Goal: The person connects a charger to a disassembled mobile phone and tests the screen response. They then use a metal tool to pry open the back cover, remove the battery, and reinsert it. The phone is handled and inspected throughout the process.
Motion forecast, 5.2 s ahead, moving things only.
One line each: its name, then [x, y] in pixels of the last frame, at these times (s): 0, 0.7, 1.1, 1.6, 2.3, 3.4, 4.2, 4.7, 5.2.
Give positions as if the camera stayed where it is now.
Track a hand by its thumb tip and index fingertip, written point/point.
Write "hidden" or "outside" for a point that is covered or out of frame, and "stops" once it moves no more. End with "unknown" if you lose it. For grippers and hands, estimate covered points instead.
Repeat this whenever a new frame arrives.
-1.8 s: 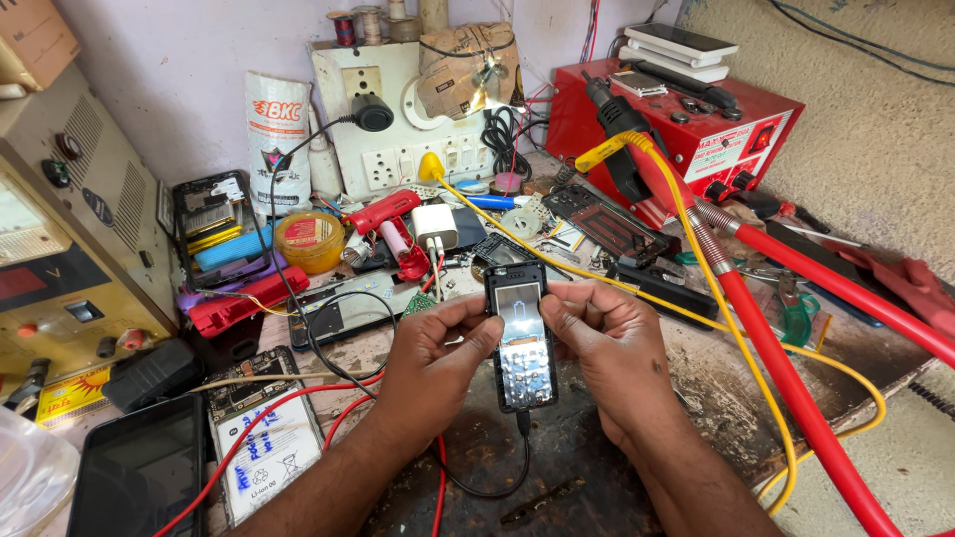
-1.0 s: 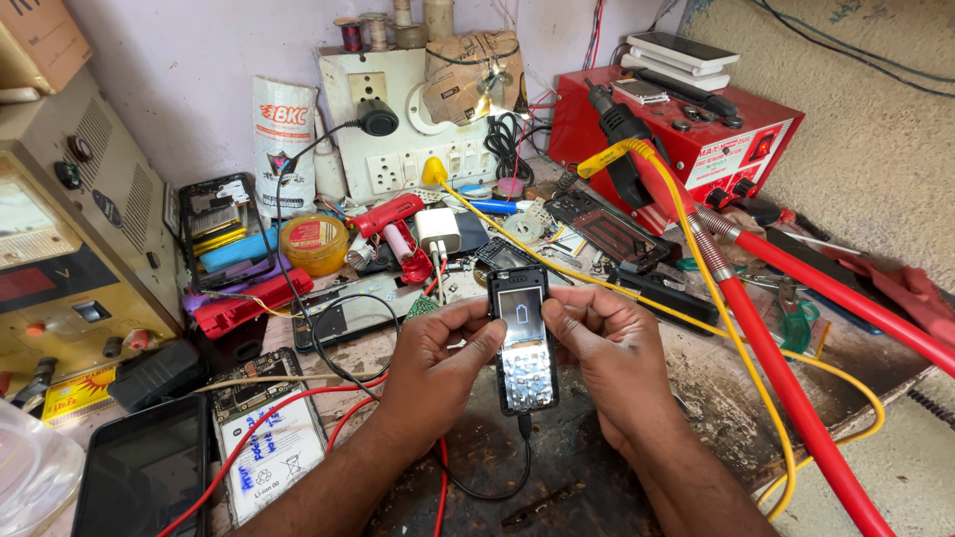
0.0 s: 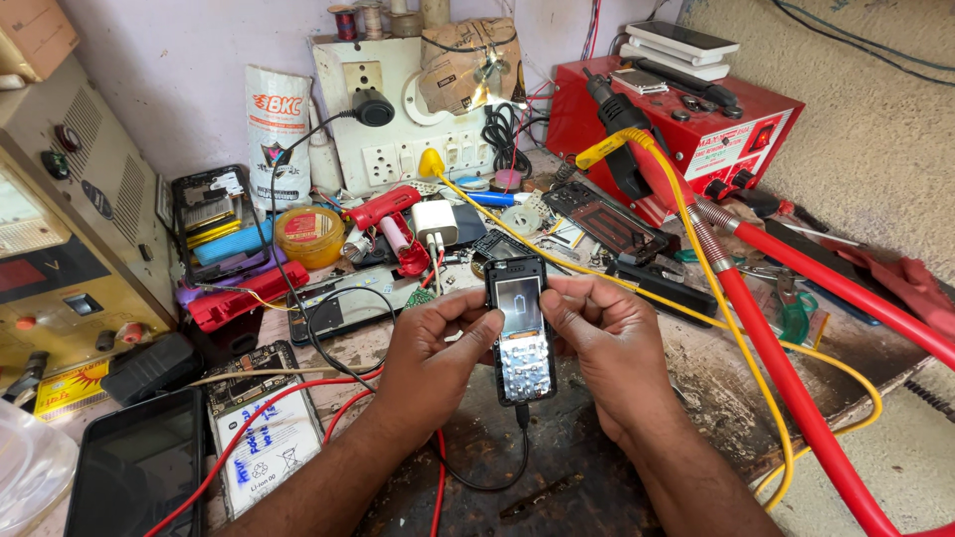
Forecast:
black keypad phone: [521, 331] [523, 331] [522, 332] [522, 331] [521, 332] [496, 297] [424, 276] [416, 252] [455, 299]
black charging cable: [489, 489] [489, 489] [489, 489] [489, 489] [489, 489] [489, 489] [447, 401] [488, 405] [488, 405]
left hand: [500, 320]/[511, 304] [500, 320]/[514, 305] [500, 321]/[514, 306] [500, 320]/[514, 307] [499, 320]/[513, 306] [491, 302]/[487, 275] [438, 277]/[402, 255] [427, 259]/[402, 241] [483, 275]/[476, 275]
right hand: [547, 300]/[540, 289] [547, 302]/[542, 290] [546, 303]/[541, 292] [547, 303]/[541, 290] [545, 303]/[540, 292] [502, 336]/[495, 303] [468, 342]/[479, 331] [401, 431]/[424, 405] [547, 309]/[541, 283]

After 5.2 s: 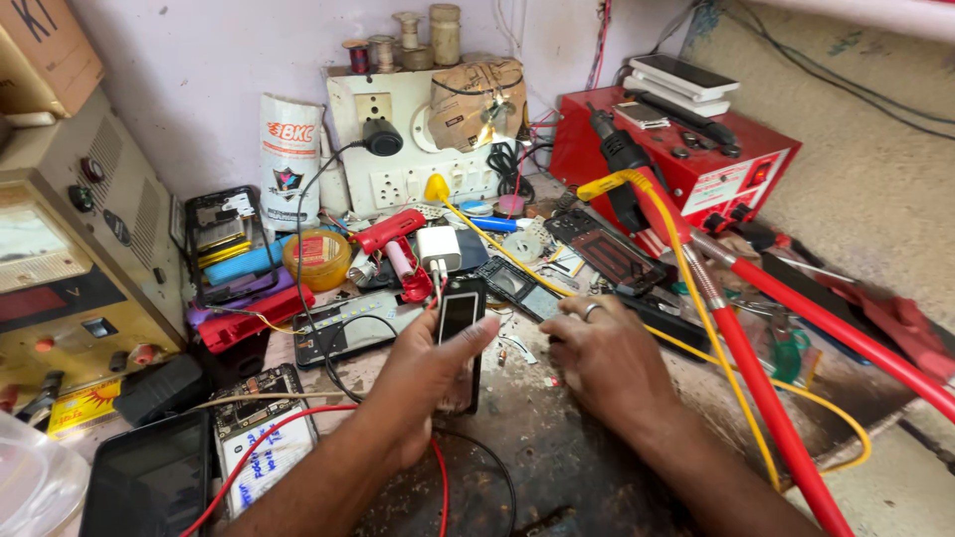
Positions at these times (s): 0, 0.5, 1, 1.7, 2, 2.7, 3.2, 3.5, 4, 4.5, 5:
black keypad phone: [460, 345] [455, 354] [487, 363] [521, 382] [510, 380] [511, 359] [512, 372] [514, 381] [518, 377] [518, 360] [470, 352]
small phone battery with white label: hidden [483, 376] [535, 419] [529, 405] stops
left hand: [488, 324]/[480, 320] [453, 314]/[481, 339] [509, 371]/[499, 344] [515, 375]/[535, 351] [506, 370]/[528, 349] [511, 383]/[521, 337] [506, 367]/[528, 341] [511, 375]/[533, 343] [504, 365]/[528, 345] [493, 361]/[516, 342] [448, 338]/[469, 326]
right hand: [549, 354]/[544, 328] [482, 401]/[482, 356] [550, 428]/[547, 399] [485, 238]/[505, 183] [469, 259]/[488, 202] [527, 331]/[540, 288] [526, 365]/[523, 318] [494, 300]/[505, 266] [488, 272]/[502, 223] [530, 221]/[545, 201] [518, 315]/[537, 273]

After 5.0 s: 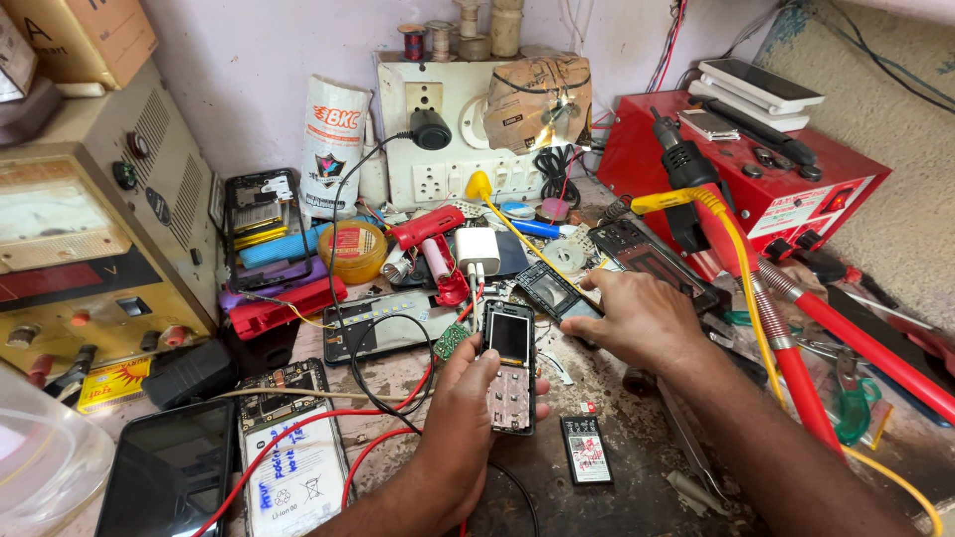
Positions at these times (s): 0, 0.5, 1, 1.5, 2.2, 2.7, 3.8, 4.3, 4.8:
black keypad phone: [510, 368] [513, 365] [531, 356] [525, 353] [537, 354] [553, 364] [566, 381] [579, 388] [589, 384]
black phone front cover: [558, 295] [590, 280] [597, 316] [551, 338] [540, 356] [562, 367] [577, 376] [589, 385] [600, 383]
left hand: [489, 352]/[511, 339] [478, 338]/[512, 325] [498, 338]/[517, 308] [511, 347]/[512, 311] [542, 366]/[527, 307] [558, 374]/[535, 291] [575, 403]/[585, 368] [575, 407]/[564, 382] [571, 402]/[570, 371]
right hand: [563, 331]/[587, 287] [616, 310]/[624, 289] [619, 317]/[595, 305] [569, 372]/[561, 327] [545, 427]/[548, 348] [558, 433]/[559, 366] [602, 401]/[603, 365] [594, 408]/[586, 370] [600, 405]/[593, 368]

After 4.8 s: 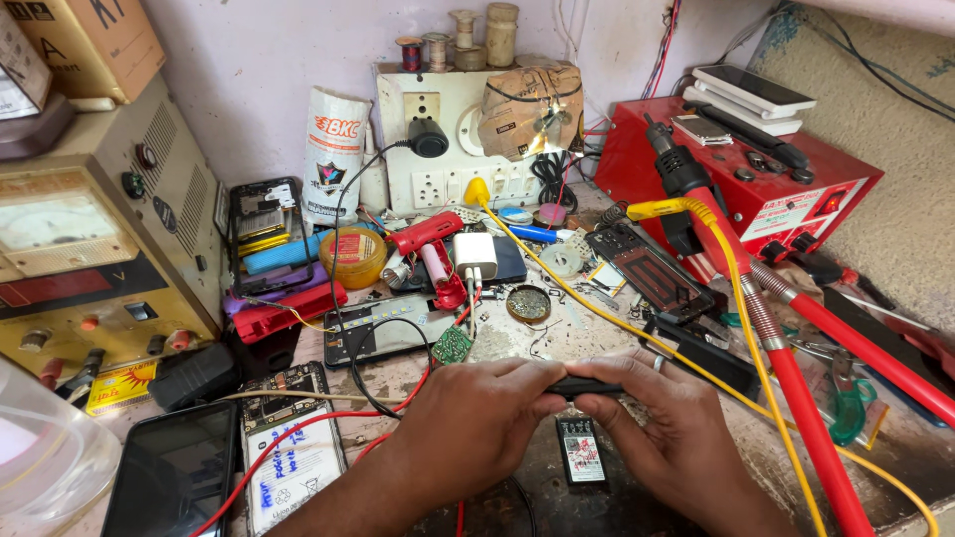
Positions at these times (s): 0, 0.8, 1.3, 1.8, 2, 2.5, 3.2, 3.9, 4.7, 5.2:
black keypad phone: [579, 386] [562, 359] [589, 376] [580, 378] [578, 389] [575, 388] [584, 374] [562, 371] [512, 369] [519, 355]
black phone front cover: [579, 382] [562, 354] [589, 371] [580, 374] [578, 384] [575, 383] [584, 370] [562, 366] hidden hidden
red and white SIM card: hidden [585, 412] [585, 412] [585, 412] [585, 412] [585, 412] [585, 412] [585, 412] [568, 385] [560, 373]
left hand: [560, 404]/[560, 374] [552, 379]/[560, 343] [560, 391]/[562, 350] [559, 409]/[567, 365] [566, 414]/[571, 369] [562, 410]/[565, 371] [566, 407]/[568, 351] [558, 403]/[555, 348] [495, 341]/[515, 320] [507, 339]/[512, 308]
right hand: [590, 408]/[583, 372] [598, 391]/[594, 344] [599, 408]/[605, 351] [627, 406]/[619, 363] [606, 402]/[598, 362] [588, 409]/[592, 365] [599, 392]/[606, 360] [593, 382]/[593, 348] [588, 417]/[581, 405] [575, 375]/[563, 371]

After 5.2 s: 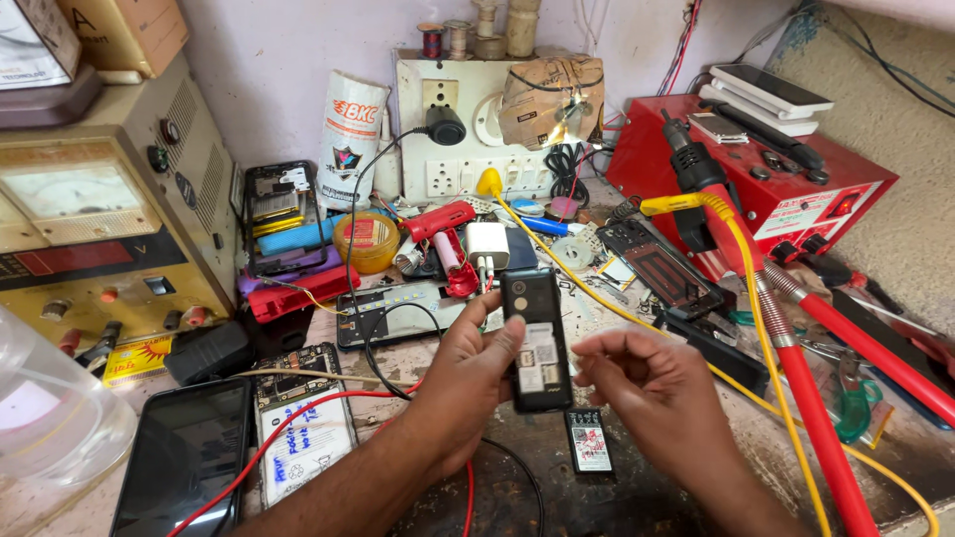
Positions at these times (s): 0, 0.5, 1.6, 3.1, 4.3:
black keypad phone: [536, 340] [547, 336] [545, 345] [560, 344] [569, 356]
red and white SIM card: [576, 359] hidden hidden [596, 365] [564, 381]
left hand: [525, 323]/[529, 293] [543, 369]/[509, 259] [538, 371]/[507, 277] [552, 378]/[522, 277] [558, 391]/[538, 283]
right hand: [591, 363]/[578, 358] [588, 386]/[587, 346] [587, 404]/[591, 362] [610, 374]/[599, 351] [581, 395]/[576, 377]

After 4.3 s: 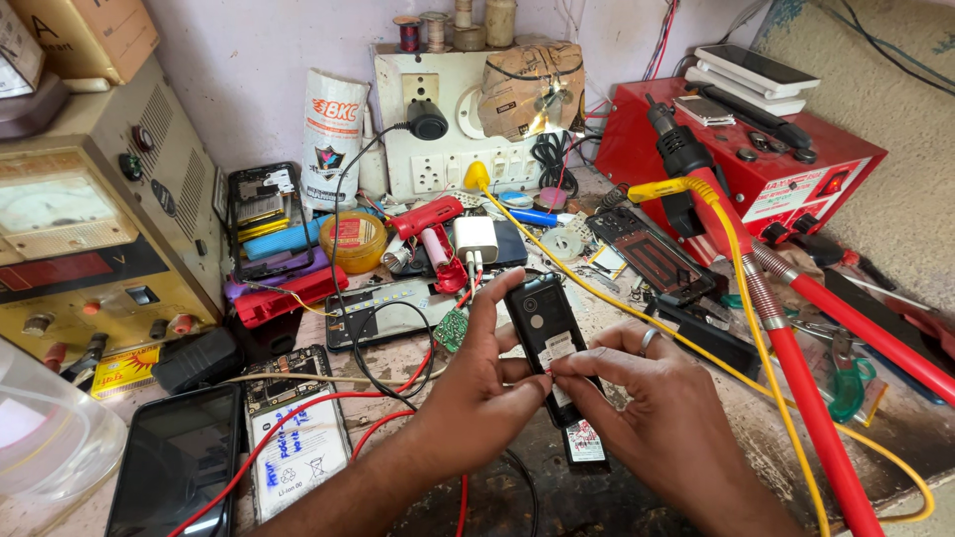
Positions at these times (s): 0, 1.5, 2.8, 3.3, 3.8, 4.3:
black keypad phone: [554, 348] [550, 351] [548, 346] [553, 351] [572, 383] [572, 388]
left hand: [544, 383]/[520, 275] [532, 364]/[510, 269] [528, 336]/[509, 270] [534, 368]/[515, 267] [543, 379]/[545, 291] [542, 380]/[552, 293]
right hand: [567, 385]/[561, 368] [581, 425]/[551, 370] [552, 448]/[563, 358] [549, 465]/[550, 367] [571, 523]/[551, 393] [554, 507]/[554, 398]

